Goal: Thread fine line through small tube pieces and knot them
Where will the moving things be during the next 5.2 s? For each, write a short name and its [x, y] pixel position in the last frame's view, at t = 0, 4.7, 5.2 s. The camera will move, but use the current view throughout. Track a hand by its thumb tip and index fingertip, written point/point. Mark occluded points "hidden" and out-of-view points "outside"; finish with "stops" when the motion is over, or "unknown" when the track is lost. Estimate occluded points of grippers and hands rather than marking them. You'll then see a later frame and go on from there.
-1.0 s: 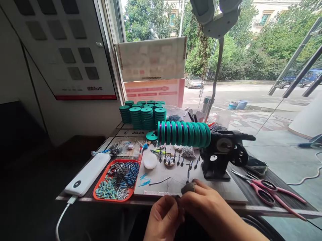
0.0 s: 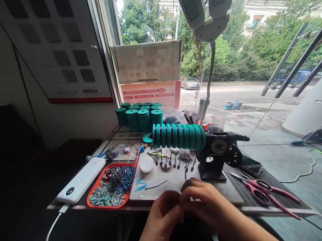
fine fishing line with dark beads: [186, 174] hidden [199, 199]

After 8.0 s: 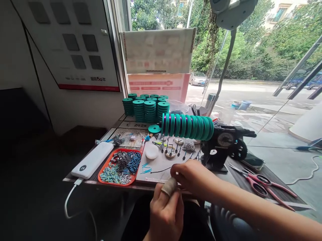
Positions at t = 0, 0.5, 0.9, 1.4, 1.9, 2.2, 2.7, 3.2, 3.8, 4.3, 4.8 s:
fine fishing line with dark beads: [189, 178] [188, 179] [193, 179] [194, 179] [189, 177] [190, 176] [192, 175] [194, 173] [190, 178] [195, 181] [194, 179]
small blue tube piece: hidden [188, 203] [192, 207] hidden hidden hidden hidden hidden hidden [195, 211] hidden
left hand: [176, 195]/[186, 189] [190, 205]/[189, 208] [195, 209]/[189, 208] [196, 209]/[193, 214] [187, 201]/[190, 207] [177, 195]/[181, 196] [169, 194]/[176, 188] [177, 202]/[188, 208] [192, 205]/[187, 211] [199, 213]/[193, 212] [186, 208]/[190, 210]
right hand: [177, 175]/[179, 184] [200, 194]/[193, 197] [203, 218]/[194, 217] [193, 219]/[200, 227] [180, 215]/[188, 224] [170, 185]/[173, 188] [157, 175]/[160, 177] unknown

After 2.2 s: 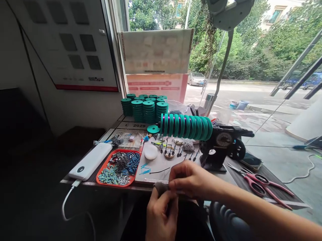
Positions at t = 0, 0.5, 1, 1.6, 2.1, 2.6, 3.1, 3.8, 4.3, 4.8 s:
fine fishing line with dark beads: [189, 176] [191, 175] [193, 173] [188, 178] [194, 181] [193, 179] hidden hidden [182, 177] [186, 178]
small blue tube piece: hidden hidden hidden hidden [194, 211] hidden hidden hidden [184, 204] [184, 204]
left hand: [176, 195]/[180, 197] [167, 194]/[175, 189] [176, 202]/[187, 208] [191, 206]/[186, 212] [198, 213]/[192, 212] [185, 208]/[189, 211] [184, 205]/[186, 210] [174, 206]/[180, 199] [183, 207]/[177, 203] [172, 205]/[182, 197]
right hand: [168, 185]/[172, 189] [156, 176]/[159, 178] unknown

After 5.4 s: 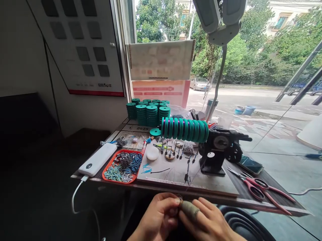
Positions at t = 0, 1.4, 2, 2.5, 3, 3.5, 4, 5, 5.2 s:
fine fishing line with dark beads: [186, 177] [182, 176] [180, 175] [183, 177] stops
left hand: [179, 202]/[175, 200] [174, 200]/[178, 207] [177, 201]/[172, 198] [173, 202]/[178, 207] [168, 198]/[171, 195] [175, 199]/[178, 206] [168, 202]/[177, 196] [181, 204]/[176, 200] [180, 202]/[178, 207]
right hand: [187, 218]/[179, 220] [181, 221]/[186, 239] [191, 215]/[178, 212] [173, 222]/[178, 239] [153, 169]/[154, 174] [186, 208]/[184, 211] unknown

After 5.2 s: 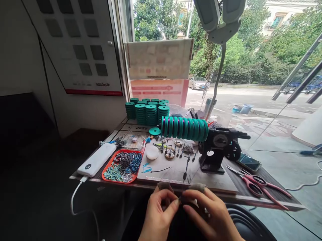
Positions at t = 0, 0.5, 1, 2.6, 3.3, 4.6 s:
left hand: [181, 201]/[179, 207] [179, 198]/[178, 206] [179, 199]/[179, 206] [177, 205]/[183, 210] [178, 200]/[180, 209] [171, 198]/[179, 194]
right hand: [187, 202]/[184, 199] [191, 210]/[186, 211] [189, 209]/[191, 216] [182, 224]/[184, 235] [188, 178]/[187, 182] [163, 184]/[162, 186]

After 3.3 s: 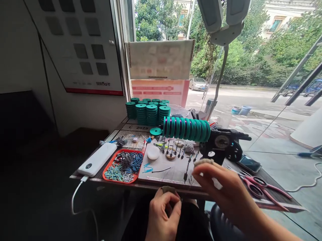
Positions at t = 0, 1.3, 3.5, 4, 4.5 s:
fine fishing line with dark beads: [186, 177] hidden hidden [193, 179] [195, 181]
small blue tube piece: [181, 199] hidden hidden [194, 210] [196, 211]
left hand: [180, 200]/[182, 209] [173, 198]/[181, 194] unknown
right hand: [191, 178]/[189, 182] [165, 184]/[163, 186] unknown

